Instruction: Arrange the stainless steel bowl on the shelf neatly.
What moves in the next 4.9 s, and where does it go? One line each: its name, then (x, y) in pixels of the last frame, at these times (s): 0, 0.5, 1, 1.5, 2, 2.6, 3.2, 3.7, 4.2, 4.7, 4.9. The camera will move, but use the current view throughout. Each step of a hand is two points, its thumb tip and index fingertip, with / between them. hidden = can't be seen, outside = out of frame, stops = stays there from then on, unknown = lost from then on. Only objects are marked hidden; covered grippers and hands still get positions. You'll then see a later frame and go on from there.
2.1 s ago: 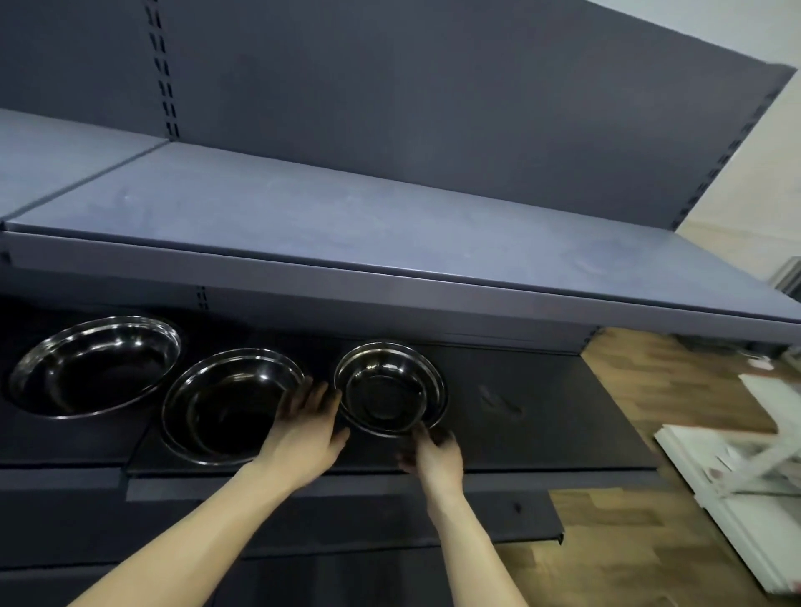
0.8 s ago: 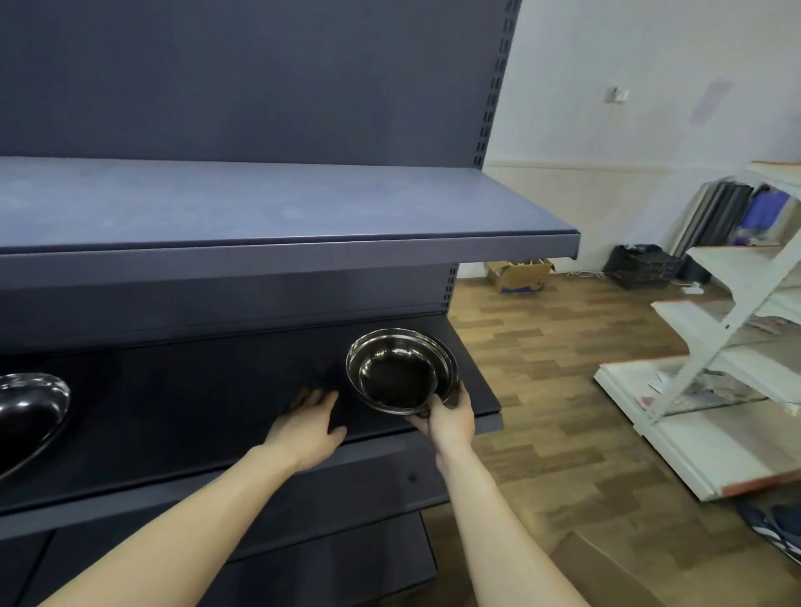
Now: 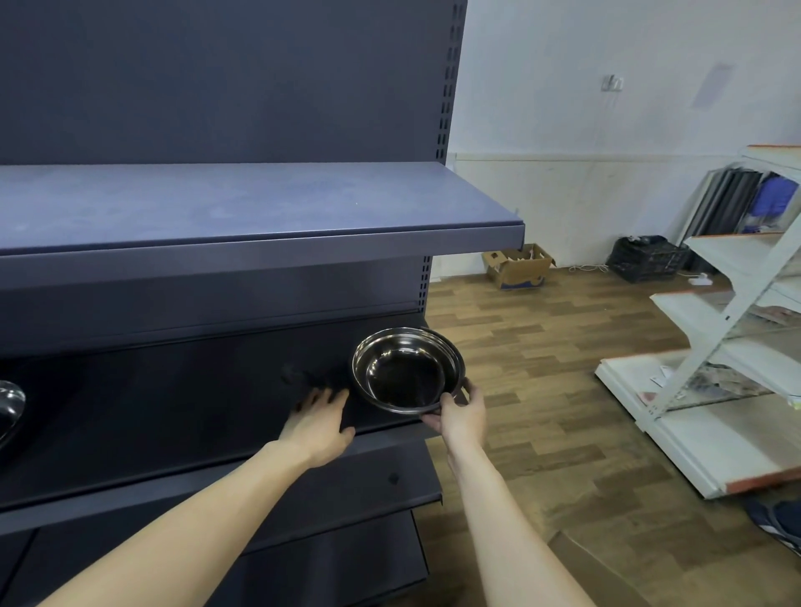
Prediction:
stainless steel bowl: (8, 412) (8, 412) (8, 412) (8, 412) outside (21, 434) (214, 399) (262, 393) (264, 397) (259, 396) (251, 396)
left hand: (354, 424)/(345, 382) (355, 423)/(346, 386) (277, 400)/(269, 361) (55, 434)/(47, 396) outside outside (102, 456)/(103, 408) (152, 449)/(151, 408) (151, 451)/(151, 410) (151, 454)/(154, 413) (134, 453)/(138, 410)
right hand: (444, 398)/(458, 378) (448, 395)/(464, 380) (316, 380)/(326, 368) (100, 439)/(138, 406) outside (3, 474)/(39, 446) (231, 409)/(252, 388) (284, 420)/(303, 398) (289, 423)/(310, 402) (285, 417)/(321, 403) (227, 400)/(248, 383)

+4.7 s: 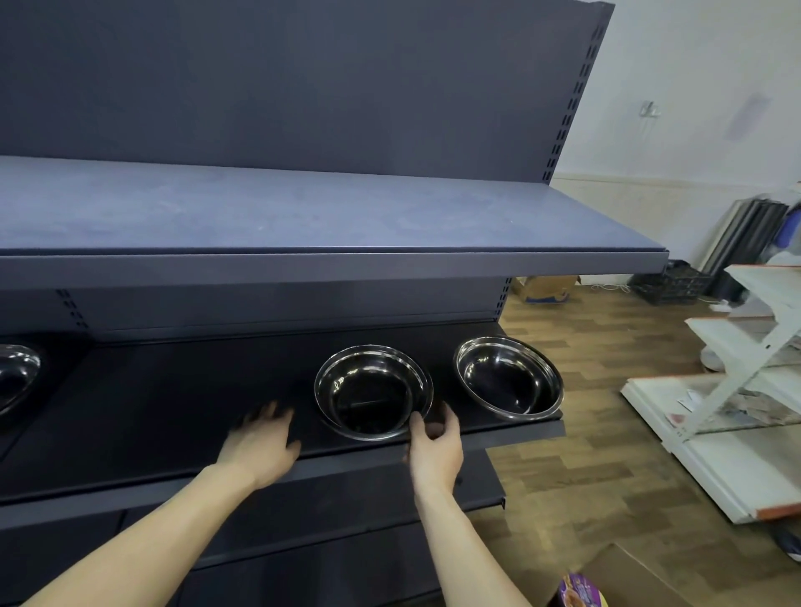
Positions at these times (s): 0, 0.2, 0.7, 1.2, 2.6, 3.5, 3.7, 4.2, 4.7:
stainless steel bowl: (12, 377) (12, 377) (12, 377) (12, 377) (101, 399) (233, 412) (232, 412) (212, 410) (215, 407)
left hand: (301, 438)/(293, 400) (289, 436)/(282, 397) (142, 449)/(126, 414) outside outside (97, 477)/(113, 425) (105, 481)/(121, 430) (94, 486)/(109, 438) (78, 483)/(88, 433)
right hand: (420, 413)/(444, 402) (378, 393)/(390, 379) (150, 435)/(174, 389) outside/(11, 427) (68, 419)/(105, 411) (254, 439)/(270, 428) (245, 441)/(267, 430) (209, 446)/(239, 437) (157, 431)/(192, 406)

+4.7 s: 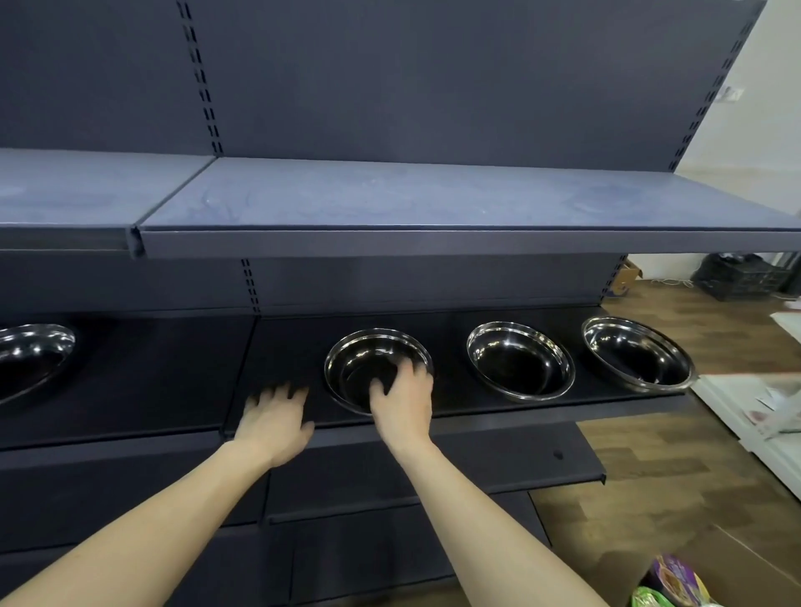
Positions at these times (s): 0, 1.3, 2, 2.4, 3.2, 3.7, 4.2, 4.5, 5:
stainless steel bowl: (28, 360) (28, 360) (44, 373) (46, 380) (190, 377) (246, 381) (229, 374) (217, 380) (213, 379)
left hand: (313, 418)/(307, 382) outside outside outside (16, 445)/(45, 399) (108, 435)/(126, 390) (117, 438)/(134, 391) (115, 437)/(127, 391) (123, 432)/(139, 389)
right hand: (376, 379)/(392, 362) (35, 469)/(72, 431) outside/(76, 354) (33, 377)/(66, 358) (162, 407)/(202, 394) (237, 410)/(272, 390) (223, 413)/(255, 387) (226, 414)/(243, 388) (222, 403)/(253, 390)

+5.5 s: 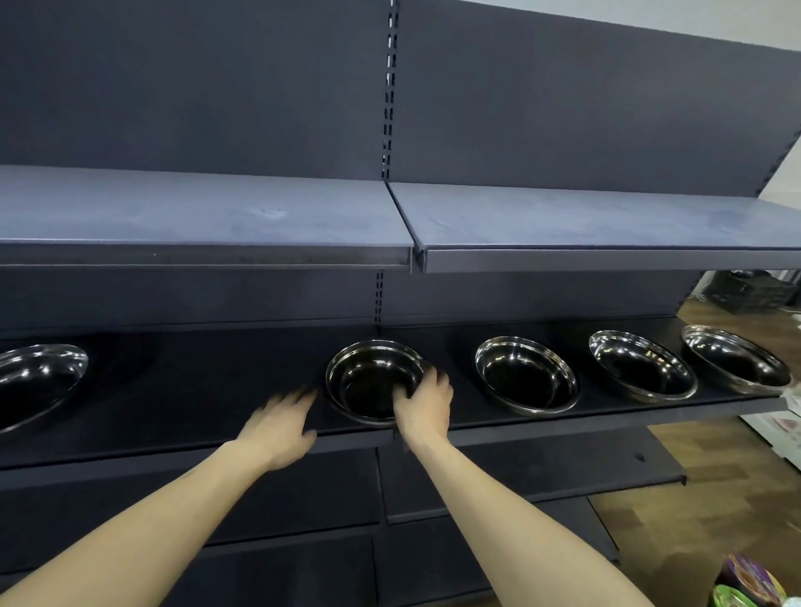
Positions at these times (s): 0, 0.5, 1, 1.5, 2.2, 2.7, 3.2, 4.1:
stainless steel bowl: (31, 384) (31, 384) (31, 384) (26, 394) (90, 379) (221, 395) (216, 392) (235, 388)
left hand: (316, 427)/(315, 383) (188, 433)/(173, 392) outside outside outside (88, 454)/(95, 402) (137, 440)/(139, 395) (144, 448)/(151, 403)
right hand: (398, 385)/(420, 370) (232, 403)/(256, 364) (63, 445)/(108, 407) (23, 410)/(91, 375) (98, 396)/(132, 371) (226, 421)/(265, 398) (233, 403)/(259, 389) (263, 408)/(276, 395)

